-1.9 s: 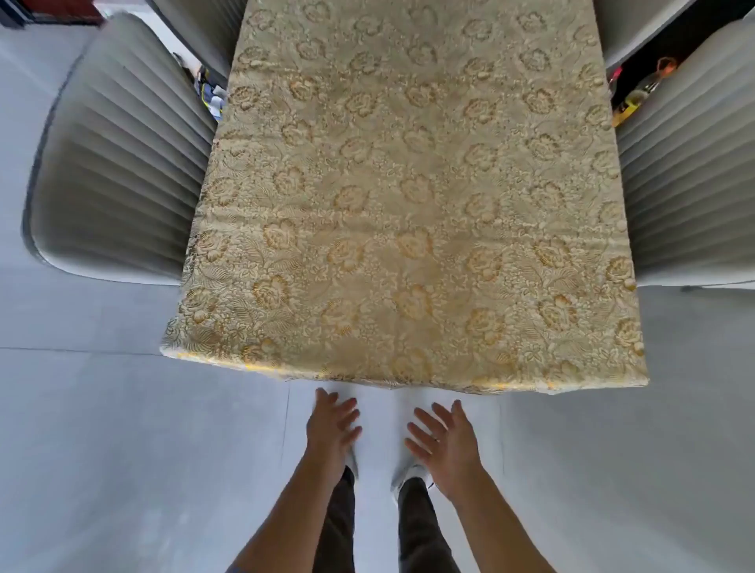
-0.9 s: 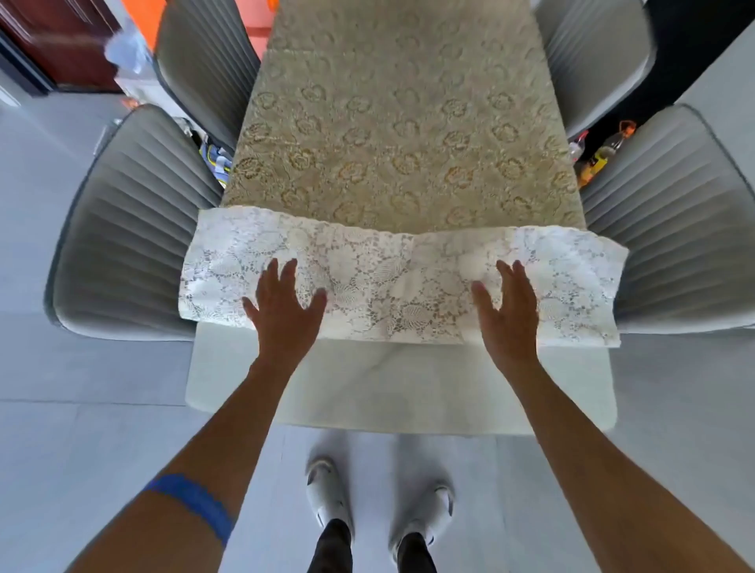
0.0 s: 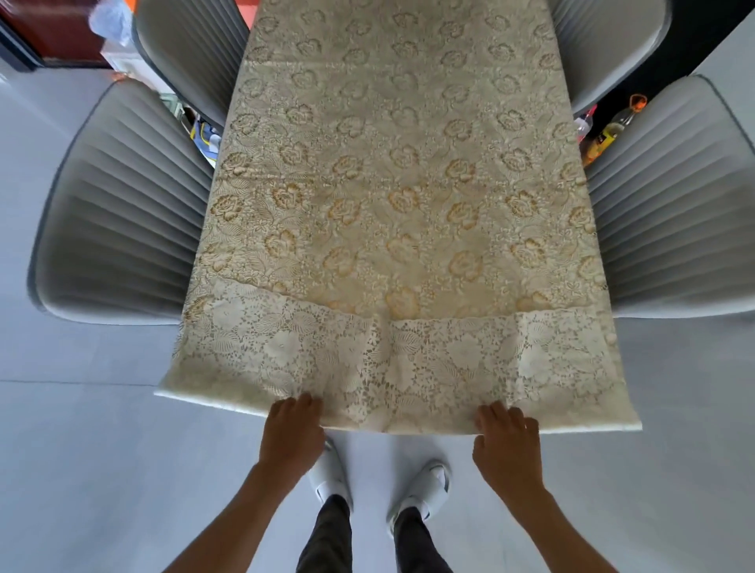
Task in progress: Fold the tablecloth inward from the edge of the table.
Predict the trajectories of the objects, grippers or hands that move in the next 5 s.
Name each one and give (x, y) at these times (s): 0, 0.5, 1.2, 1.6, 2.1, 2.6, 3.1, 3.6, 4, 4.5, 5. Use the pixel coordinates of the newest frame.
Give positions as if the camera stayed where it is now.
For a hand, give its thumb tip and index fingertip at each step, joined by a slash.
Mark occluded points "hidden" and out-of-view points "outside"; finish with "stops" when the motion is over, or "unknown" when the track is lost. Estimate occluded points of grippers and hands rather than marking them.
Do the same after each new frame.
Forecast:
gold floral lace tablecloth: (401, 219) (399, 210) (400, 186) (397, 150) (401, 149) (406, 195) (405, 194) (410, 191) (410, 196) (411, 187) (410, 157)
left hand: (309, 439)/(311, 425) (329, 335)/(347, 304) (288, 286)/(298, 280) (310, 220)/(309, 195) (328, 340)/(330, 323) (336, 345)/(346, 340) (328, 243)/(320, 217) (318, 237)/(318, 233) (320, 239)/(317, 233) (291, 221)/(306, 206) (339, 223)/(340, 206)
right hand: (496, 457)/(490, 437) (483, 347)/(478, 314) (519, 290)/(517, 292) (489, 220)/(492, 191) (504, 350)/(499, 330) (488, 364)/(482, 353) (470, 242)/(479, 219) (483, 246)/(479, 213) (486, 247)/(481, 221) (514, 214)/(517, 213) (478, 227)/(476, 196)

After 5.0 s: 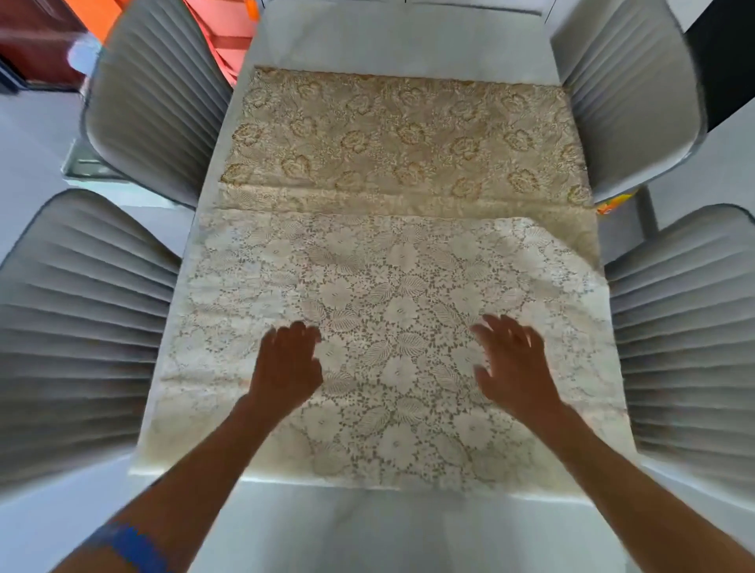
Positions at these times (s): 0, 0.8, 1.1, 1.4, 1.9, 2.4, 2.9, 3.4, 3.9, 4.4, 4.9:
gold floral lace tablecloth: (399, 284) (399, 335) (397, 344) (399, 313) (403, 295) (413, 295) (416, 294) (399, 305) (395, 382) (385, 364) (400, 308)
left hand: (310, 374)/(313, 350) (292, 562)/(305, 551) (328, 395)/(336, 379) (356, 291)/(363, 251) (348, 290)/(347, 260) (329, 179)/(325, 153) (344, 395)/(343, 352) (278, 495)/(288, 481) outside/(280, 559) (309, 404)/(323, 381) (377, 246)/(388, 228)
right hand: (475, 380)/(474, 338) outside/(472, 550) (480, 393)/(474, 380) (512, 302)/(508, 260) (527, 295)/(524, 281) (546, 201)/(562, 169) (433, 398)/(437, 360) (458, 525)/(455, 489) outside/(446, 552) (449, 413)/(433, 391) (491, 251)/(472, 226)

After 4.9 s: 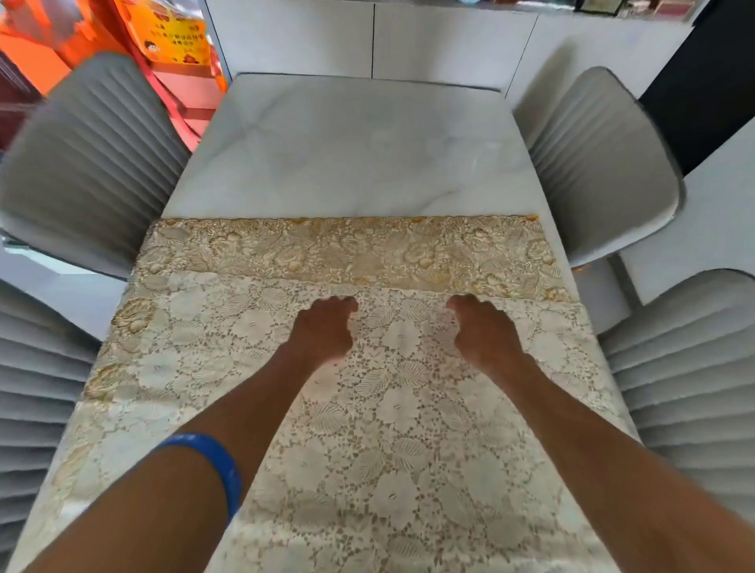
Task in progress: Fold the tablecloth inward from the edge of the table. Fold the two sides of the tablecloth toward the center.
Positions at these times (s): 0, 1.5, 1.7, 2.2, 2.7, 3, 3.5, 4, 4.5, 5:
gold floral lace tablecloth: (372, 402) (344, 397) (344, 397) (344, 397) (344, 397) (344, 397) (344, 397) (344, 397) (355, 433) (364, 422)
left hand: (341, 326)/(355, 303) (335, 305)/(321, 279) (354, 331)/(339, 298) (463, 429)/(438, 365) outside/(654, 550) outside outside (679, 363)/(604, 329) (532, 299)/(488, 280) (529, 300)/(486, 281)
right hand: (475, 328)/(452, 299) (436, 295)/(442, 271) (446, 334)/(449, 309) (556, 438)/(539, 393) outside outside outside (716, 295)/(674, 269) (516, 227)/(499, 214) (501, 214)/(506, 214)

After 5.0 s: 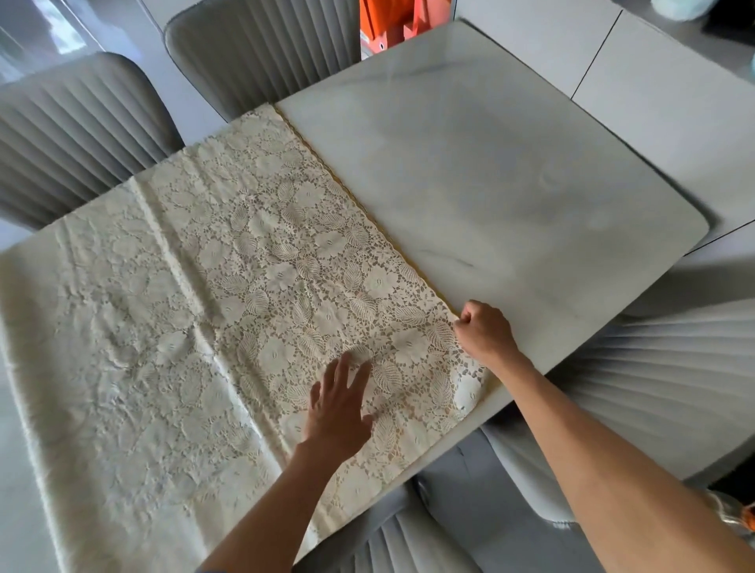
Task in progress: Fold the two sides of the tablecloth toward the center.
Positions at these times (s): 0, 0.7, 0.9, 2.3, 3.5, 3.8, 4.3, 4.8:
gold floral lace tablecloth: (218, 337) (223, 343) (218, 345) (218, 345) (156, 339) (51, 392) (79, 371) (186, 353)
left hand: (377, 407)/(366, 354) (376, 414)/(365, 358) (317, 445)/(316, 389) outside outside outside outside (149, 261)/(166, 267)
right hand: (466, 327)/(463, 330) (484, 359)/(482, 337) (447, 397)/(442, 364) outside/(4, 443) (10, 570)/(52, 529) outside (12, 538)/(55, 510) (169, 469)/(191, 455)

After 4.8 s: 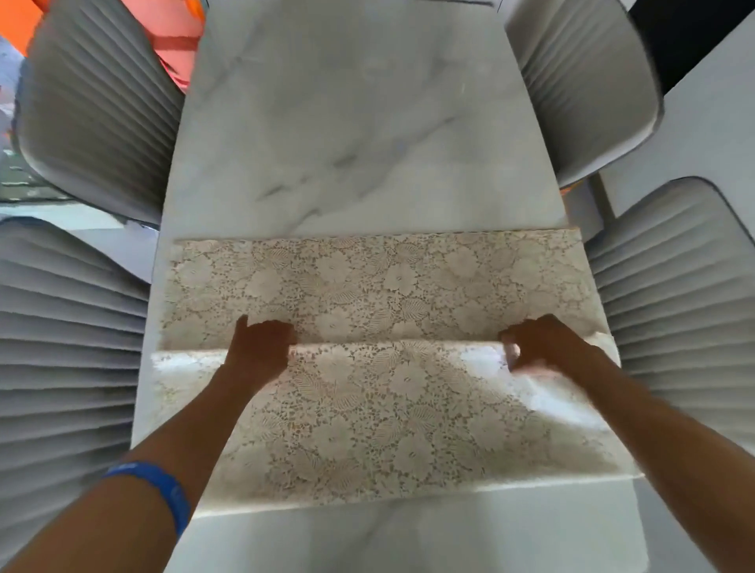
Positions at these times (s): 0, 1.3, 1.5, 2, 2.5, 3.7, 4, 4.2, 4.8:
gold floral lace tablecloth: (389, 360) (385, 315) (387, 315) (365, 307) (368, 322) (385, 359) (418, 530) outside outside
left hand: (283, 346)/(295, 338) (276, 240)/(267, 222) (243, 303)/(221, 284) (181, 392)/(135, 396) (162, 413)/(136, 414) (125, 473)/(150, 456) outside outside unknown
right hand: (516, 367)/(505, 355) (419, 276)/(415, 242) (321, 336)/(317, 294) (315, 343)/(314, 301) (316, 363)/(312, 327) (342, 287)/(321, 285) (453, 470)/(415, 468) outside unknown

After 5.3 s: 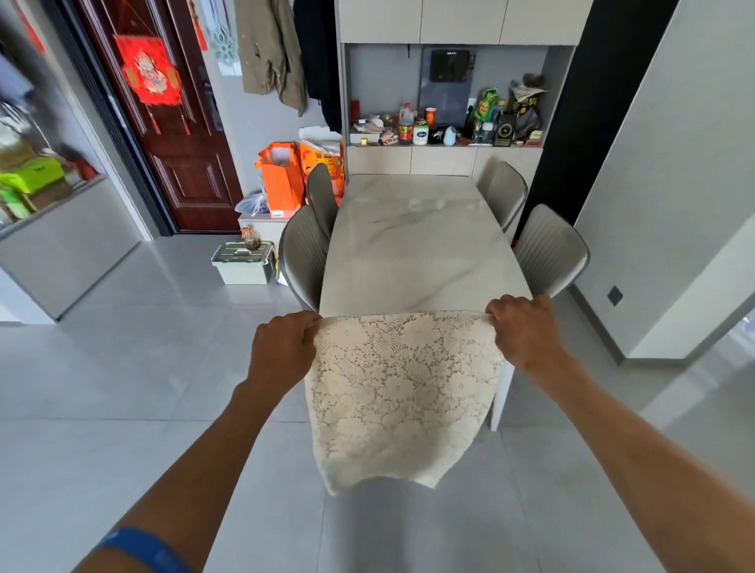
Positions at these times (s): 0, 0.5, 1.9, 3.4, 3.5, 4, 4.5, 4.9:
gold floral lace tablecloth: (399, 392) (431, 476) (424, 160) (404, 286) (404, 287) (405, 275) stops
left hand: (314, 322)/(322, 321) (341, 349)/(342, 348) (363, 0)/outside (367, 315)/(369, 318) (366, 318)/(369, 319) (410, 300)/(409, 288) (460, 262)/(452, 252) (447, 252)/(443, 248)
right hand: (507, 324)/(496, 322) (550, 352)/(546, 357) (505, 2)/outside (461, 316)/(458, 318) (465, 319)/(459, 319) (478, 292)/(473, 288) (498, 258)/(491, 255) (480, 249)/(474, 247)

